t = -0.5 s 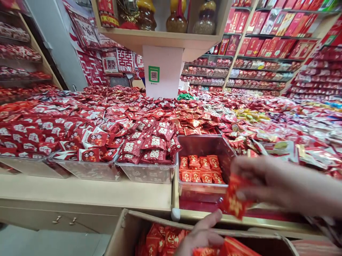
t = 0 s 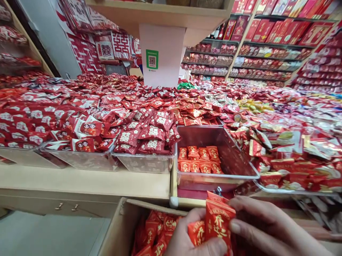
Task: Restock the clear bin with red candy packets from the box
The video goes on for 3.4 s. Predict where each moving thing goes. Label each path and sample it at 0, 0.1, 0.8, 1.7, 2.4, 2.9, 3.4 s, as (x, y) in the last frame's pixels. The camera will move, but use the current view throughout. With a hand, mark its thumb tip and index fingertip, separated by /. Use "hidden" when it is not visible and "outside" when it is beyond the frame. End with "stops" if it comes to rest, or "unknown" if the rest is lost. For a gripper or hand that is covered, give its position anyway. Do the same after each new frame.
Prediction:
red candy packet with gold characters: (219, 224) (223, 230) (238, 249) (187, 143) (181, 152) hidden hidden
red candy packet with gold characters: (215, 198) (216, 203) (227, 216) (213, 218) (215, 219) stops
red candy packet with gold characters: (197, 233) (199, 236) (210, 255) (193, 232) stops
left hand: (226, 246)/(221, 216) (230, 248)/(219, 216) outside/(233, 231) (219, 235)/(209, 221) unknown
right hand: (238, 232)/(228, 213) (234, 229)/(232, 227) (254, 251)/(248, 248) (188, 141)/(190, 143) (185, 148)/(183, 147) (181, 156)/(180, 149) (182, 155)/(184, 150)

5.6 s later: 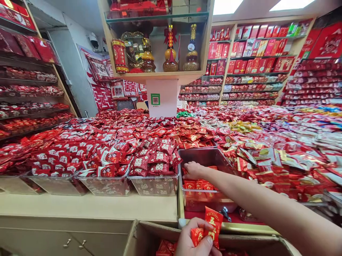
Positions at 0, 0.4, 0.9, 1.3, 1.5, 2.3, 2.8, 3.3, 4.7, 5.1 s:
red candy packet with gold characters: (213, 225) (209, 221) (209, 220) (209, 221) (208, 218) (242, 249) hidden hidden hidden hidden
red candy packet with gold characters: (197, 236) (194, 231) (194, 231) (194, 231) (192, 228) (212, 246) (201, 232) (189, 223) (193, 226) (198, 231)
red candy packet with gold characters: hidden hidden hidden hidden hidden hidden hidden hidden (221, 221) (192, 163)
left hand: (214, 233)/(209, 230) (210, 227)/(206, 224) (211, 229)/(206, 226) (211, 227)/(207, 226) (208, 225)/(204, 222) (227, 245)/(224, 233) (202, 213)/(204, 208) (197, 209)/(199, 206) (208, 222)/(205, 211) (202, 217)/(195, 210)
right hand: (184, 178)/(186, 169) (187, 173)/(188, 169) (187, 178)/(188, 171) (185, 180)/(187, 172) (186, 180)/(187, 172) (243, 248)/(238, 248) outside outside (228, 223)/(224, 203) (189, 163)/(192, 162)

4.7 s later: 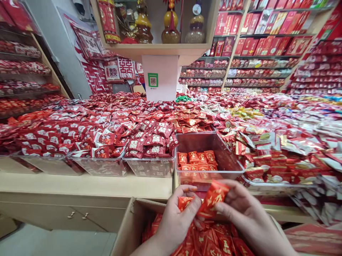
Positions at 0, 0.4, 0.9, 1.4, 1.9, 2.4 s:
red candy packet with gold characters: (185, 204) (190, 208) (190, 199) (188, 192) (196, 198) (207, 200)
red candy packet with gold characters: (213, 200) (188, 148) (183, 155) stops
left hand: (200, 201)/(198, 191) (194, 196)/(188, 190) (203, 206)/(193, 191) (197, 197)/(190, 184) (207, 213)/(202, 192) (212, 221)/(209, 196)
right hand: (220, 202)/(218, 184) (185, 147)/(188, 146) (182, 154)/(185, 152) (185, 145)/(188, 148) (200, 194)/(201, 202) (212, 191)/(217, 197)

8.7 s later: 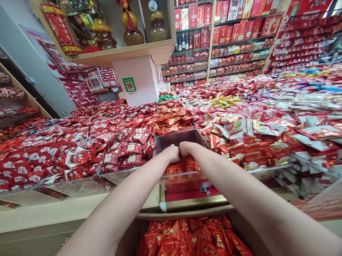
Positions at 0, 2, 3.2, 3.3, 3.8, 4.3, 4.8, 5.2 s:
red candy packet with gold characters: hidden hidden (171, 247) (169, 249) (166, 155) (166, 157) (174, 157) (175, 156)
left hand: (180, 156)/(178, 153) (175, 254)/(190, 248) (175, 245)/(165, 203) (175, 252)/(167, 206) (165, 227)/(167, 209) (174, 239)/(178, 220) (172, 243)/(181, 228) (176, 250)/(184, 236)
right hand: (178, 155)/(181, 154) (175, 240)/outside (182, 249)/(187, 250) (181, 254)/(186, 247) (169, 153)/(172, 154) (171, 158)/(170, 156) (180, 156)/(177, 156) (178, 160)/(178, 156)

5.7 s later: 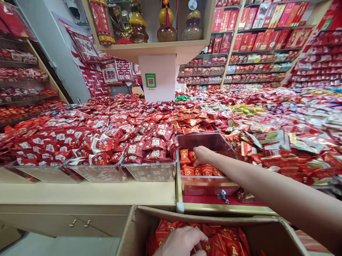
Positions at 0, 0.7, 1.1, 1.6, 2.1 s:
left hand: (202, 255)/(208, 241) outside/(208, 247) outside/(208, 250) outside/(206, 250) outside/(209, 250)

